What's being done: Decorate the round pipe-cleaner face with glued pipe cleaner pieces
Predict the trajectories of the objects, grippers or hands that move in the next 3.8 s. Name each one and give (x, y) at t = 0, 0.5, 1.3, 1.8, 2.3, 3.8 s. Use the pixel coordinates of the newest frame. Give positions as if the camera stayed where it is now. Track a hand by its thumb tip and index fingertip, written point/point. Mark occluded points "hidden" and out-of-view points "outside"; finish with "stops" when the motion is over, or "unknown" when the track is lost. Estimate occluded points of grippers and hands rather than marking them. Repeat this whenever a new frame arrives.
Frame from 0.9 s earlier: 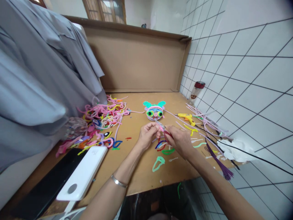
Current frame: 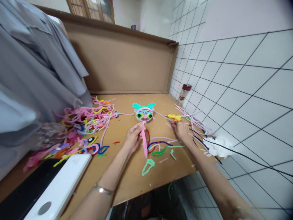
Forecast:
folded pink pipe cleaner piece: (144, 141) (143, 141) (148, 139) (151, 142) (149, 133) (140, 119)
left hand: (145, 125)/(145, 124) (147, 126)/(146, 131) (152, 130)/(150, 134) (154, 131)/(152, 135) (153, 130)/(151, 133) (144, 124)/(143, 126)
right hand: (174, 125)/(175, 125) (156, 124)/(152, 122) (151, 119)/(149, 124) (151, 123)/(152, 129) (155, 117)/(150, 124) (144, 121)/(144, 128)

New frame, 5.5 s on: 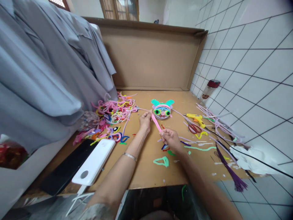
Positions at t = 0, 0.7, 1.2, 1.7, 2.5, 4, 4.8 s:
folded pink pipe cleaner piece: (157, 124) (156, 121) (155, 122) (154, 123) (153, 124) (157, 117) (160, 114)
left hand: (152, 108)/(151, 115) (155, 115)/(155, 116) (155, 114)/(154, 117) (154, 112)/(152, 117) (150, 109)/(149, 115) (162, 117)/(161, 123) (166, 122)/(164, 126)
right hand: (159, 132)/(162, 136) (161, 130)/(161, 135) (160, 131)/(159, 135) (158, 133)/(163, 137) (157, 134)/(161, 139) (167, 125)/(162, 133) (165, 127)/(165, 134)

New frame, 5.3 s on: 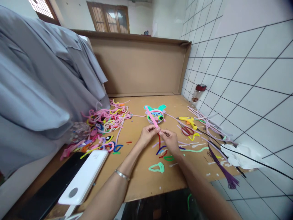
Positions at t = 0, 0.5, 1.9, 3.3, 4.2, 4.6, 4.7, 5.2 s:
folded pink pipe cleaner piece: (152, 119) (149, 127) (150, 124) (161, 119) (165, 123) (160, 123) (162, 122) (164, 122)
left hand: (161, 129)/(159, 132) (146, 116)/(145, 122) (144, 106)/(143, 113) (161, 121)/(161, 127) (164, 132)/(163, 139) (160, 129)/(159, 138) (161, 130)/(160, 138) (165, 135)/(164, 137)
right hand: (159, 132)/(158, 132) (155, 137)/(158, 142) (155, 136)/(157, 142) (160, 131)/(160, 137) (166, 107)/(165, 113) (158, 116)/(161, 123) (160, 117)/(163, 124) (162, 118)/(163, 123)

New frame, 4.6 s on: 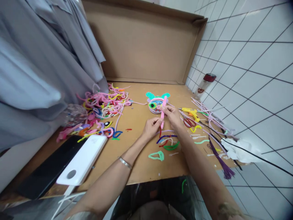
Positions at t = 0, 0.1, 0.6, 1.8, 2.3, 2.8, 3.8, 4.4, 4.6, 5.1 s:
folded pink pipe cleaner piece: (163, 112) (166, 111) (168, 111) (144, 100) (142, 101) (142, 102) hidden (144, 102) stops
yellow hot glue gun: (191, 112) (191, 112) (191, 112) (192, 106) (186, 102) (172, 110) stops
left hand: (164, 119)/(161, 127) (164, 120)/(162, 127) (168, 125)/(166, 127) (154, 109)/(152, 112) (153, 109)/(152, 112) (151, 110)/(151, 113) unknown
right hand: (163, 105)/(164, 112) (165, 106)/(167, 113) (166, 107)/(167, 113) (191, 109)/(196, 109) (182, 107)/(187, 106) (171, 115)/(174, 114) stops

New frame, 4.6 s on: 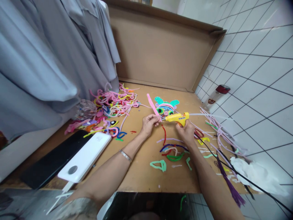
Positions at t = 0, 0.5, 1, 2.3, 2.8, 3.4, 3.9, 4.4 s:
folded pink pipe cleaner piece: (153, 107) (154, 107) (154, 107) (154, 107) (154, 107) (162, 110) (179, 93) (181, 88)
yellow hot glue gun: (179, 118) (178, 118) (179, 118) (178, 119) (179, 119) (192, 123) (200, 128) (200, 128)
left hand: (160, 117)/(159, 120) (160, 117)/(159, 120) (160, 117)/(159, 121) (159, 117)/(158, 121) (160, 117)/(158, 121) (165, 121)/(164, 125) (165, 104)/(163, 106) (164, 103)/(158, 100)
right hand: (178, 124)/(180, 124) (178, 124)/(179, 124) (178, 124)/(180, 124) (177, 124)/(179, 124) (179, 124)/(181, 123) (191, 123)/(197, 123) (171, 100)/(172, 104) (174, 92)/(173, 95)

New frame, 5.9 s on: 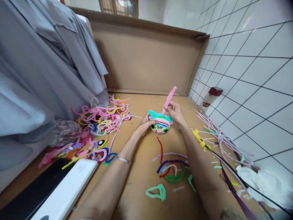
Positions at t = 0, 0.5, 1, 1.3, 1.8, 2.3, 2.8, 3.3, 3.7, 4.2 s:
right hand: (164, 107)/(164, 108) (167, 104)/(167, 107) (163, 108)/(166, 111) (162, 109)/(165, 113) (163, 107)/(166, 109) (161, 109)/(164, 110) (160, 110)/(164, 111) stops

